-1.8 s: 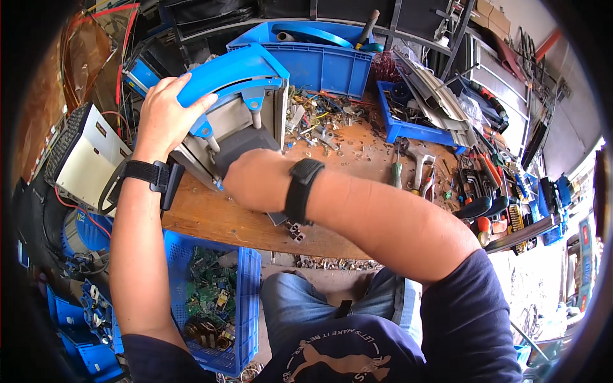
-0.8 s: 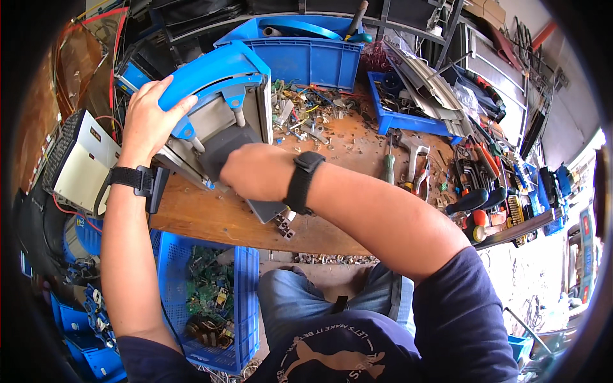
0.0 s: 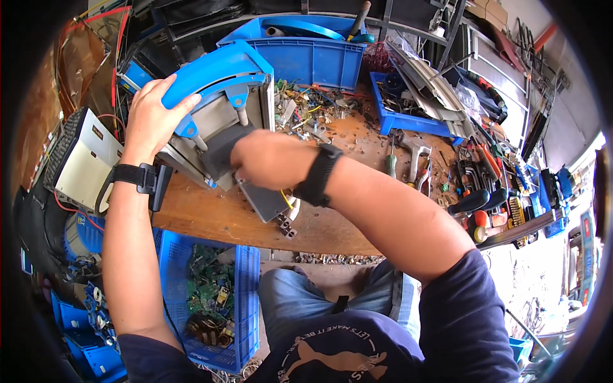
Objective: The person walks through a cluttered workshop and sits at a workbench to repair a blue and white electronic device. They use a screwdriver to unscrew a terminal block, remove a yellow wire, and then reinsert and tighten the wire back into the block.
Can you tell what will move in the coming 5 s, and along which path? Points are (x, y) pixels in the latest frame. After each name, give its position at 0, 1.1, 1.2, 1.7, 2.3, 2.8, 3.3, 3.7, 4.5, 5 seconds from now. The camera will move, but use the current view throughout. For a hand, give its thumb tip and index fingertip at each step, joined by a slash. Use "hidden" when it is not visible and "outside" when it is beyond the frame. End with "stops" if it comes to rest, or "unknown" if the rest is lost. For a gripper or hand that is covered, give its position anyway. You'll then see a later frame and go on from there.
small metal hex key: (239, 179) (261, 187) (257, 186) stops
right hand: (245, 173)/(248, 168) (283, 183)/(279, 179) (278, 180)/(274, 176) (272, 180)/(269, 175) (274, 180)/(270, 174) (271, 183)/(268, 176) (268, 182)/(267, 177) (268, 182)/(267, 176) (277, 175)/(277, 172) (277, 178)/(275, 174)

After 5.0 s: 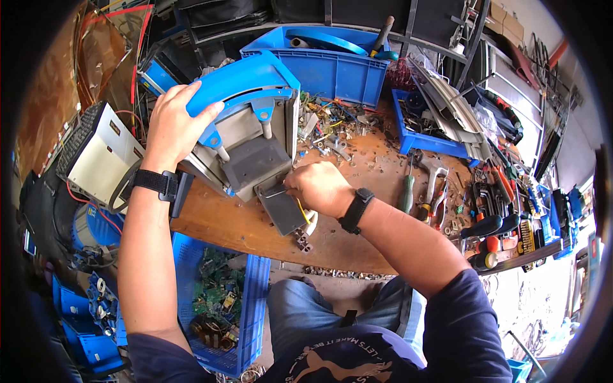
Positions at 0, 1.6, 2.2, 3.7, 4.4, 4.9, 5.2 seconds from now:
small metal hex key: (275, 194) hidden (227, 202) (270, 185) (315, 242) (309, 249) (311, 249)
left hand: (215, 106)/(194, 82) (220, 109)/(197, 82) (218, 109)/(195, 84) (270, 232)/(256, 220) (309, 231)/(309, 232) (305, 232)/(306, 237) (305, 234)/(307, 243)
right hand: (294, 193)/(293, 188) (238, 205)/(239, 201) (246, 201)/(245, 196) (274, 199)/(280, 195) (324, 248)/(320, 242) (317, 255)/(312, 255) (316, 249)/(314, 257)

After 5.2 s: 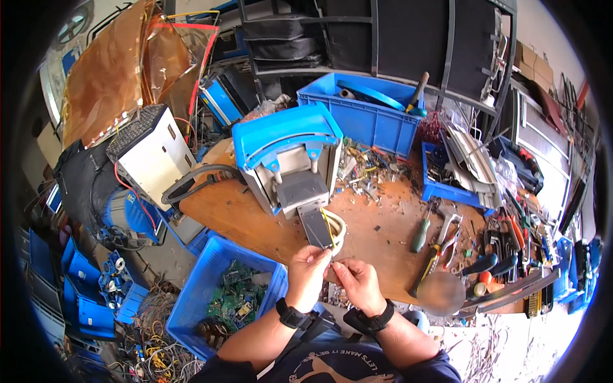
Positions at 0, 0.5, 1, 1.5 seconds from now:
small metal hex key: (331, 263) (324, 248) (322, 242) hidden
left hand: (329, 250)/(329, 257) (311, 250)/(319, 232) stops
right hand: (336, 265)/(333, 272) (332, 244)/(325, 254) (329, 242)/(322, 253) (327, 243)/(320, 254)

